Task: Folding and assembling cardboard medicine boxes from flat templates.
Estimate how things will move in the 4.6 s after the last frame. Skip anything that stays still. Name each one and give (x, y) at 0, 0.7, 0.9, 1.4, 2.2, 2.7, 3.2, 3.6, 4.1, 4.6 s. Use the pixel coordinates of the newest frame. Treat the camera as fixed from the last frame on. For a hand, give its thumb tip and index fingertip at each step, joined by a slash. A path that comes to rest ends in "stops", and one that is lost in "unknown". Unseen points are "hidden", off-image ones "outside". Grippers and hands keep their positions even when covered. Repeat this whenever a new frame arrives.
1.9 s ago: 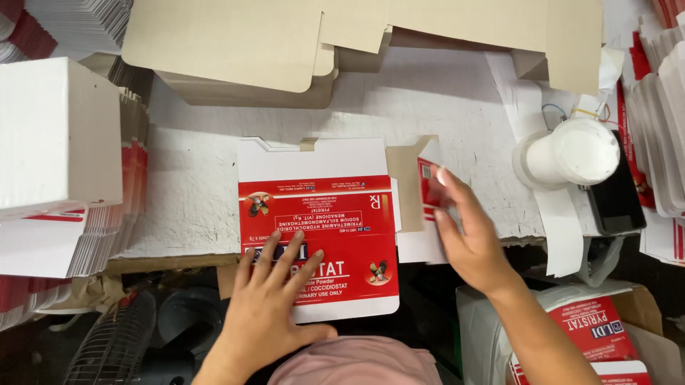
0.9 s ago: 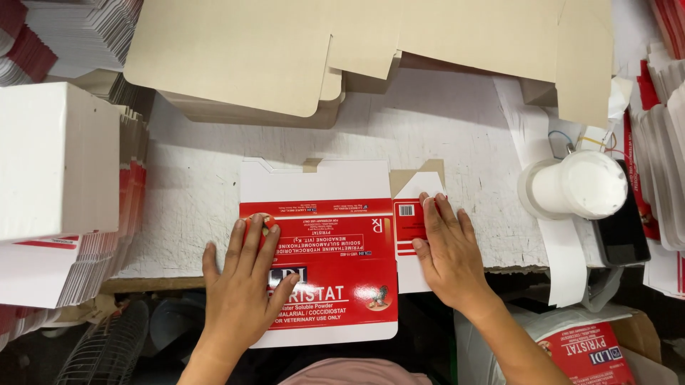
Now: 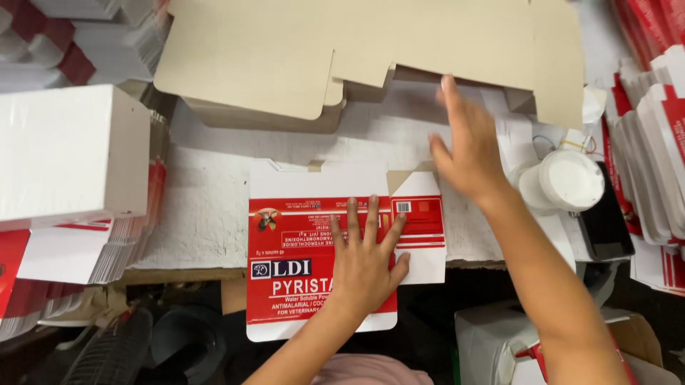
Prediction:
red and white medicine carton blank: (342, 248) (381, 306) (329, 175) (373, 303) hidden hidden hidden hidden hidden hidden
red and white medicine carton blank: (359, 43) (236, 243) (246, 276) (258, 268) (348, 260) (356, 241) stops
left hand: (406, 254)/(400, 211) (402, 251)/(397, 221) (402, 256)/(397, 235) (389, 259)/(383, 233) (305, 280)/(294, 241) (303, 253)/(282, 212) (308, 264)/(284, 218) (319, 288)/(299, 229) (327, 344)/(323, 266) (333, 341)/(321, 266)
right hand: (435, 137)/(451, 77) (432, 228)/(443, 194) (382, 283)/(377, 235) (423, 221)/(435, 183) (423, 222)/(436, 182) (421, 229)/(443, 185) (407, 233)/(431, 182) (404, 234)/(427, 183) (527, 198)/(576, 158) (528, 198)/(553, 175)

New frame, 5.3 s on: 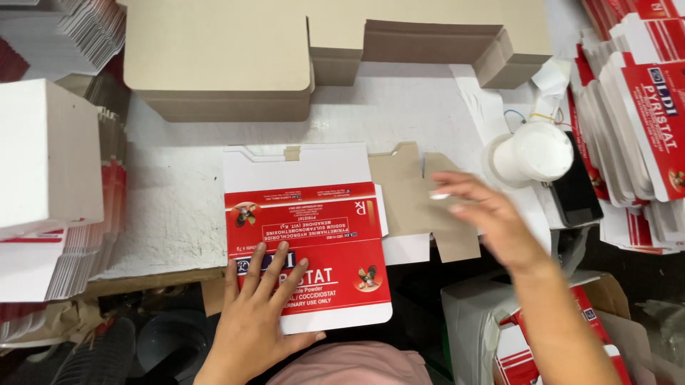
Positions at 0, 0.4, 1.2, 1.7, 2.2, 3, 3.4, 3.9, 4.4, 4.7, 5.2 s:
red and white medicine carton blank: (334, 233) (332, 236) (334, 233) (323, 238) (323, 235) (324, 238) (323, 239) (322, 238) (322, 235) (306, 265) (298, 288)
red and white medicine carton blank: (325, 21) (325, 21) (325, 21) (325, 21) (325, 21) (325, 21) (325, 21) (325, 21) (254, 132) (179, 248) (235, 234)
left hand: (322, 336)/(301, 262) (324, 339)/(302, 266) (325, 337)/(302, 263) (321, 339)/(301, 266) (324, 339)/(304, 264) (291, 254)/(258, 211) (390, 246)/(382, 203) (393, 246)/(385, 205) (393, 245)/(385, 203) (391, 245)/(387, 215) (393, 245)/(379, 227)
right hand: (457, 212)/(438, 198) (399, 207)/(382, 192) (452, 213)/(453, 183) (396, 220)/(405, 177) (394, 220)/(404, 179) (393, 223)/(404, 179) (390, 226)/(404, 180) (364, 61)/outside unknown

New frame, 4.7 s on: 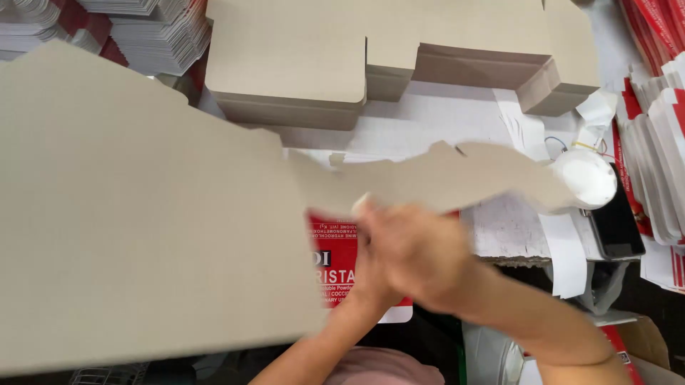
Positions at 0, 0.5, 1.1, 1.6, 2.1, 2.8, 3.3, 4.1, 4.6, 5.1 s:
red and white medicine carton blank: (337, 262) (329, 282) (344, 280) hidden hidden hidden hidden hidden hidden hidden
red and white medicine carton blank: (257, 214) (281, 221) (268, 207) (366, 236) (369, 242) (369, 242) (369, 242) (370, 241) (363, 241) (359, 243)
left hand: (421, 253)/(420, 224) (424, 253)/(411, 234) (268, 271)/(264, 246) (307, 251)/(302, 208) (316, 254)/(296, 207) stops
right hand: (379, 234)/(375, 210) (432, 217)/(440, 176) (420, 225)/(444, 180) (429, 219)/(445, 176) (429, 220)/(443, 176) (436, 220)/(417, 201) (438, 233)/(417, 216) (486, 226)/(497, 195) (452, 241)/(452, 198) (425, 232)/(435, 191)

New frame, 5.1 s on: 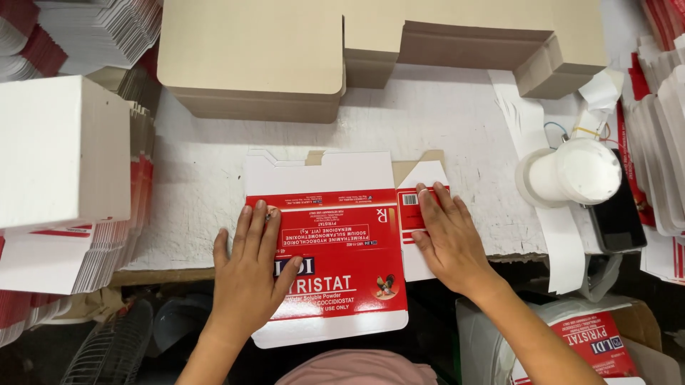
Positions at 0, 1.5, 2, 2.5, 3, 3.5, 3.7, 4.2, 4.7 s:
red and white medicine carton blank: (345, 246) (346, 239) (298, 294) (313, 300) (337, 290) hidden hidden hidden hidden
red and white medicine carton blank: (360, 24) outside (211, 242) (231, 224) (237, 236) (347, 248) (351, 246) (354, 245) (348, 244)
left hand: (298, 259)/(272, 212) (410, 253)/(401, 210) (400, 258)/(393, 238) (412, 261)/(396, 238) (254, 292)/(250, 278) (302, 260)/(287, 217) (301, 257)/(274, 209) (304, 256)/(278, 208) (298, 257)/(273, 211)
right hand: (414, 232)/(424, 188) outside (326, 283)/(294, 249) (418, 233)/(425, 192) (418, 227)/(427, 184) (417, 226)/(432, 180) (412, 230)/(434, 180) (418, 232)/(443, 180) (546, 194)/(575, 169)

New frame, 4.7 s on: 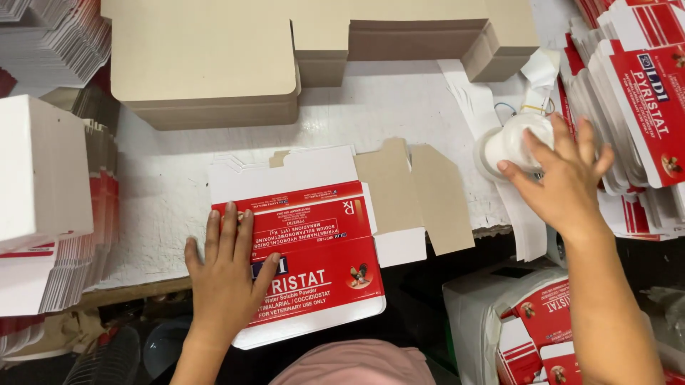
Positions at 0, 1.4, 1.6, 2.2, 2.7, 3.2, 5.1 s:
left hand: (275, 256)/(246, 214) (279, 256)/(245, 215) (279, 258)/(245, 215) (280, 255)/(247, 213) (280, 257)/(247, 214) (278, 256)/(244, 214) (381, 240)/(366, 201)
right hand: (502, 169)/(526, 143) (384, 202)/(368, 191) (385, 199)/(367, 187) (403, 239)/(376, 227) (461, 196)/(466, 167) (386, 221)/(391, 177) unknown

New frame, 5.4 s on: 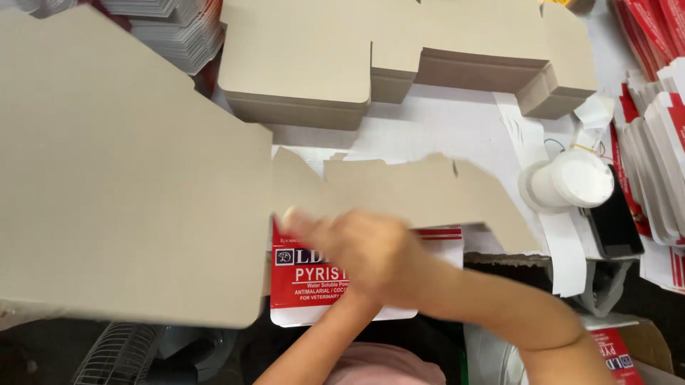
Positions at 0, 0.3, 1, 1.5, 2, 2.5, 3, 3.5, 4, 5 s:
red and white medicine carton blank: (319, 278) (322, 287) (319, 291) (346, 287) (346, 287) hidden hidden hidden hidden hidden
red and white medicine carton blank: (252, 198) (279, 212) (271, 214) (267, 229) (268, 231) (368, 235) stops
left hand: (419, 256)/(411, 224) (417, 251)/(411, 231) (413, 295)/(389, 245) (202, 336)/(166, 326) (185, 334)/(160, 317) (337, 273)/(308, 215) (331, 262)/(310, 214) (326, 263)/(307, 215) (355, 331)/(349, 250) (361, 336)/(344, 261)
right hand: (346, 232)/(314, 195) (421, 224)/(409, 183) (434, 217)/(435, 179) (431, 215)/(433, 176) (432, 216)/(432, 177) (429, 214)/(435, 173) (421, 221)/(437, 173) (511, 201)/(551, 162) (545, 202)/(569, 184) (439, 221)/(428, 207)

